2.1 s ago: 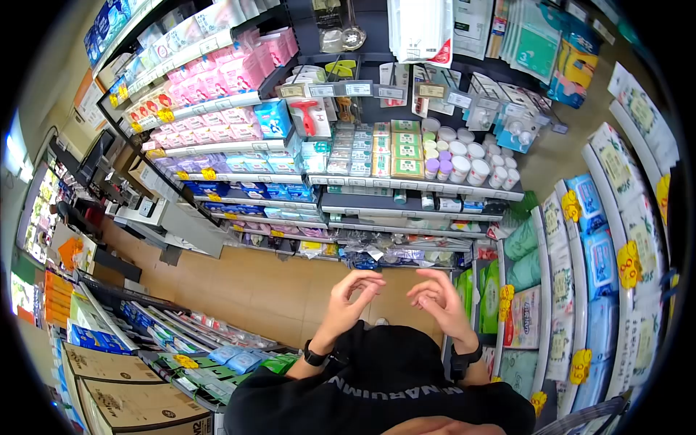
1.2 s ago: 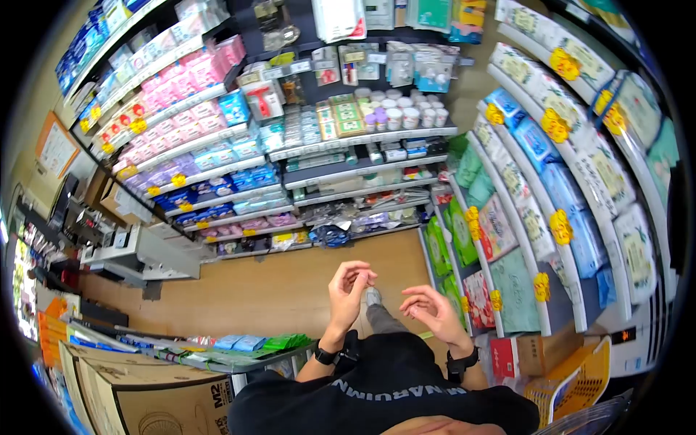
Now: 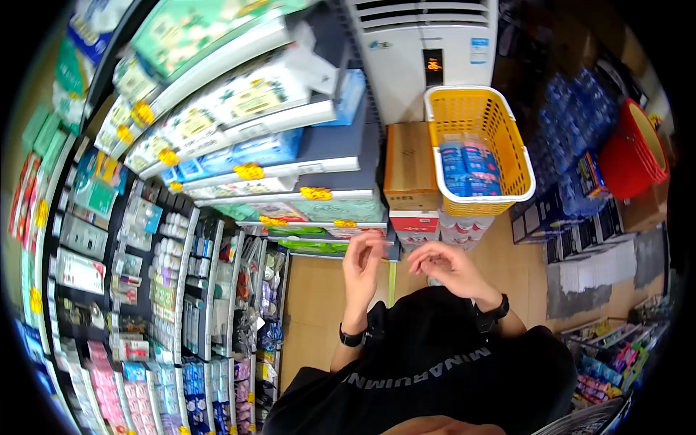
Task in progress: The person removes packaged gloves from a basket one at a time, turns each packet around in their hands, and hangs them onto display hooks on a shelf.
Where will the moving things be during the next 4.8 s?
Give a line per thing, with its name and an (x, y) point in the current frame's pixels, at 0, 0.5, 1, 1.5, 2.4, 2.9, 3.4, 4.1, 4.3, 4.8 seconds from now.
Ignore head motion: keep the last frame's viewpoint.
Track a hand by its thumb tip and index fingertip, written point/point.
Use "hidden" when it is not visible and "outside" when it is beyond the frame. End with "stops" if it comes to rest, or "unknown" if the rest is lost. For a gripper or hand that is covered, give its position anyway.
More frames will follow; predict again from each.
packet of pink PVC gloves: (478, 157) (478, 157) (479, 161) (478, 159) (463, 135) (397, 189) (317, 287) (247, 360) (243, 360) (242, 366)
left hand: (377, 244)/(376, 237) (480, 136)/(477, 137) (466, 154)/(455, 155) (466, 156)/(466, 158) (445, 146)/(445, 147) (394, 227)/(391, 223) (326, 324)/(317, 316) (254, 388)/(253, 379) (250, 389)/(249, 380) (243, 384)/(238, 372)
right hand: (425, 266)/(412, 260) (519, 210)/(511, 197) (544, 191)/(537, 186) (542, 182)/(537, 178) (499, 158)/(495, 140) (435, 187)/(424, 178) (351, 267)/(335, 253) (267, 344)/(256, 333) (261, 346)/(249, 332) (258, 356)/(249, 343)

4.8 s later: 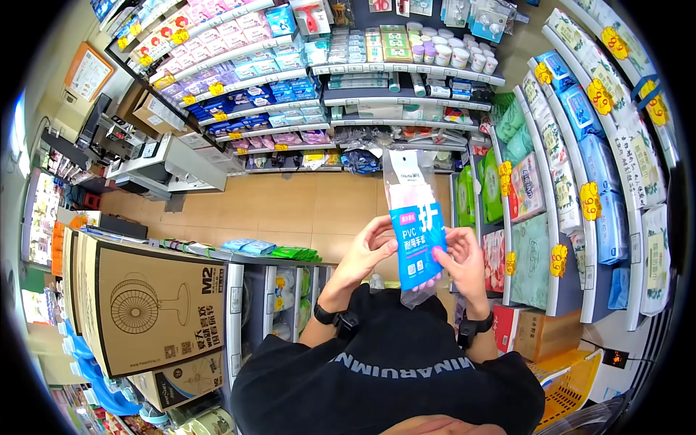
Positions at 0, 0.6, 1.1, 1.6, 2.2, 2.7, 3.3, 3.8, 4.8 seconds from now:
packet of pink PVC gloves: (415, 229) (414, 228) (420, 217) (414, 217) (410, 217) (408, 217) (408, 221) (406, 225) (397, 223)
left hand: (397, 243)/(398, 217) (412, 246)/(411, 217) (396, 230)/(391, 209) (381, 226)/(382, 212) (376, 225)/(378, 211) unknown
right hand: (436, 252)/(450, 236) (412, 267)/(417, 231) (443, 245)/(449, 222) (443, 243)/(449, 218) (440, 245)/(449, 216) (438, 247)/(448, 216) (438, 250)/(446, 220) (431, 253)/(446, 222) (416, 270)/(418, 239)

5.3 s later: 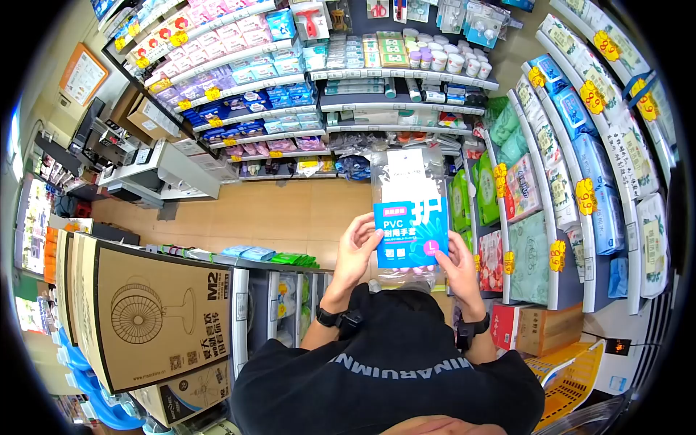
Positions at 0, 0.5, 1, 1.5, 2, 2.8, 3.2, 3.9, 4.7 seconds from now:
packet of pink PVC gloves: (410, 220) (417, 205) (396, 128) (405, 88) (380, 48) outside outside outside outside
left hand: (382, 232)/(378, 213) (388, 218)/(385, 203) (372, 150)/(366, 138) (386, 107)/(378, 97) (372, 72)/(354, 58) outside outside outside outside
right hand: (436, 253)/(437, 232) (437, 247)/(444, 221) (424, 163)/(423, 141) (431, 119)/(432, 100) (410, 72)/(411, 56) outside outside outside outside

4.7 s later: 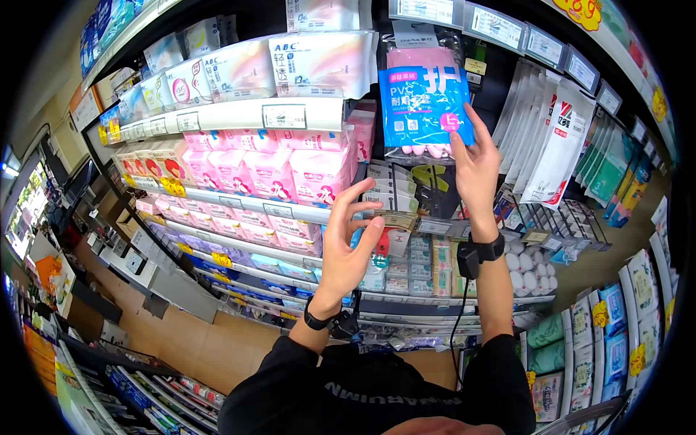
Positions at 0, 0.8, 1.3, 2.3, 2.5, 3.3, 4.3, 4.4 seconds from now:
packet of pink PVC gloves: (424, 99) (411, 90) (409, 86) hidden hidden hidden hidden hidden
left hand: (383, 220)/(368, 183) (384, 238)/(377, 208) (386, 249)/(383, 221) (500, 339)/(509, 321) (523, 382)/(533, 369) outside unknown
right hand: (454, 133)/(464, 107) (433, 131)/(443, 103) (429, 144)/(439, 115) (527, 364)/(536, 347) (536, 409)/(548, 395) unknown

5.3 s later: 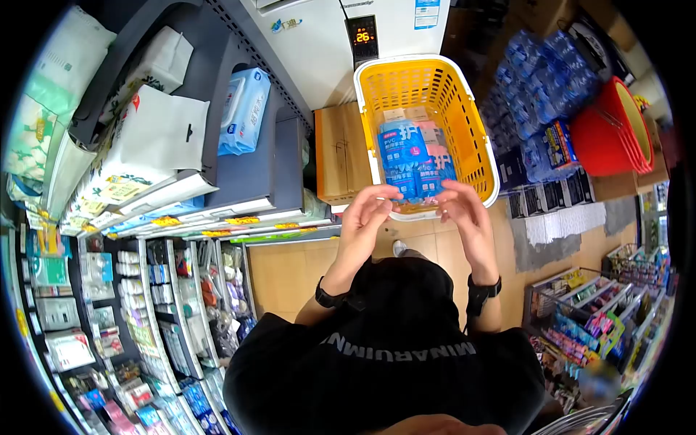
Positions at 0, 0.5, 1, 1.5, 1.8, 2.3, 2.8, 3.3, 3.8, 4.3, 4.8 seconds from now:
packet of turquoise PVC gloves: (400, 142) (400, 142) (402, 144) (400, 141) (402, 141) (430, 133) (386, 193) (294, 279) (234, 368) (220, 395) (217, 387)
left hand: (390, 204)/(395, 191) (403, 201)/(405, 187) (397, 204)/(398, 191) (402, 211)/(396, 194) (404, 212)/(397, 195) (400, 200)/(390, 180) (354, 224)/(344, 211) (284, 314)/(274, 306) (242, 395)/(235, 390) (231, 418)/(225, 412) (223, 413)/(219, 397)
right hand: (451, 207)/(446, 186) (416, 128)/(414, 129) (413, 138)/(409, 136) (409, 138)/(404, 133) (410, 131)/(404, 126) (467, 140)/(458, 129) (433, 193)/(421, 178) (330, 264)/(317, 256) (241, 356)/(231, 348) (224, 387)/(213, 380) (220, 379)/(206, 369)

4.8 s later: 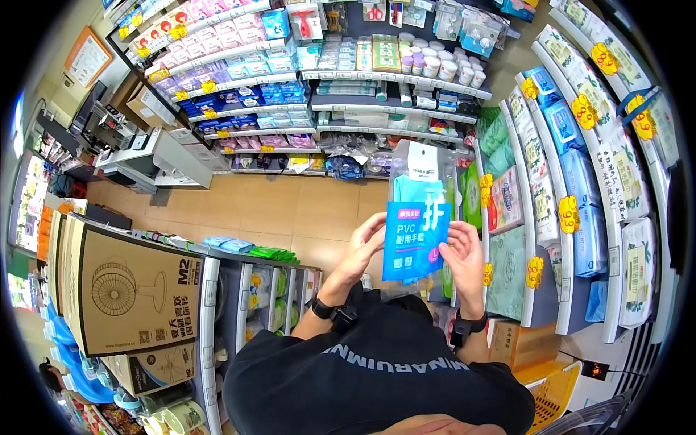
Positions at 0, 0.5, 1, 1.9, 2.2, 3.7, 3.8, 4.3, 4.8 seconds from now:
packet of turquoise PVC gloves: (419, 225) (415, 218) (415, 208) (415, 203) (414, 203) (412, 205) (412, 207) (409, 218) (408, 229)
left hand: (386, 228)/(394, 215) (407, 227)/(415, 213) (402, 221)/(393, 201) (381, 209)/(378, 200) (380, 207)/(377, 199) (373, 208)/(374, 201) (373, 208)/(374, 201) (389, 221)/(389, 203) (404, 228)/(406, 213)
right hand: (441, 245)/(452, 224) (415, 244)/(422, 219) (435, 236)/(437, 213) (444, 229)/(446, 212) unknown

